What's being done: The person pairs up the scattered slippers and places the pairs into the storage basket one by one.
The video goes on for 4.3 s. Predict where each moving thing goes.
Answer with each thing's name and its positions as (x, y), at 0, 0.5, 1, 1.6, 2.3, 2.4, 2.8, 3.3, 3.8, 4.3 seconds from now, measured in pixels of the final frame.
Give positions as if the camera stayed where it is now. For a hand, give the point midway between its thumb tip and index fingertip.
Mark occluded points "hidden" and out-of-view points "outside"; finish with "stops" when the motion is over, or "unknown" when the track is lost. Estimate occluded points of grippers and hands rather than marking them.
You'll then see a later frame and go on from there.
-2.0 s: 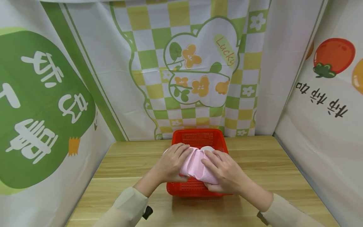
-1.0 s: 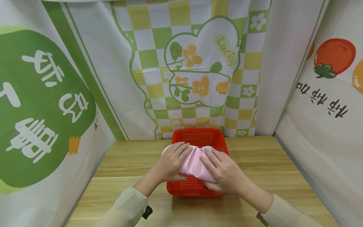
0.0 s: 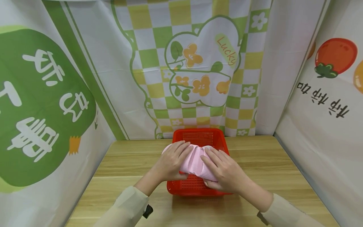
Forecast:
pair of pink slippers: (194, 160) (194, 159) (195, 157) (196, 153) (200, 145) (201, 144) (201, 141) stops
left hand: (186, 159) (186, 158) (185, 157) (181, 156) (177, 157) (175, 158) (172, 162) (170, 167) unknown
right hand: (197, 165) (197, 165) (197, 163) (199, 160) (203, 152) (203, 151) (202, 149) (202, 146) (200, 146) (199, 145)

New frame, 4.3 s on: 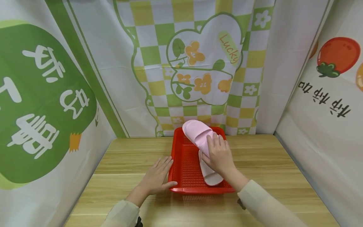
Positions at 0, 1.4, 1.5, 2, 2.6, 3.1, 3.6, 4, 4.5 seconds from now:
pair of pink slippers: (202, 139) (197, 145) (196, 145) (193, 149) (191, 151) (192, 158) stops
right hand: (200, 144) (190, 144) (190, 144) (185, 147) (183, 148) (182, 152) (182, 154) (182, 156) (180, 158)

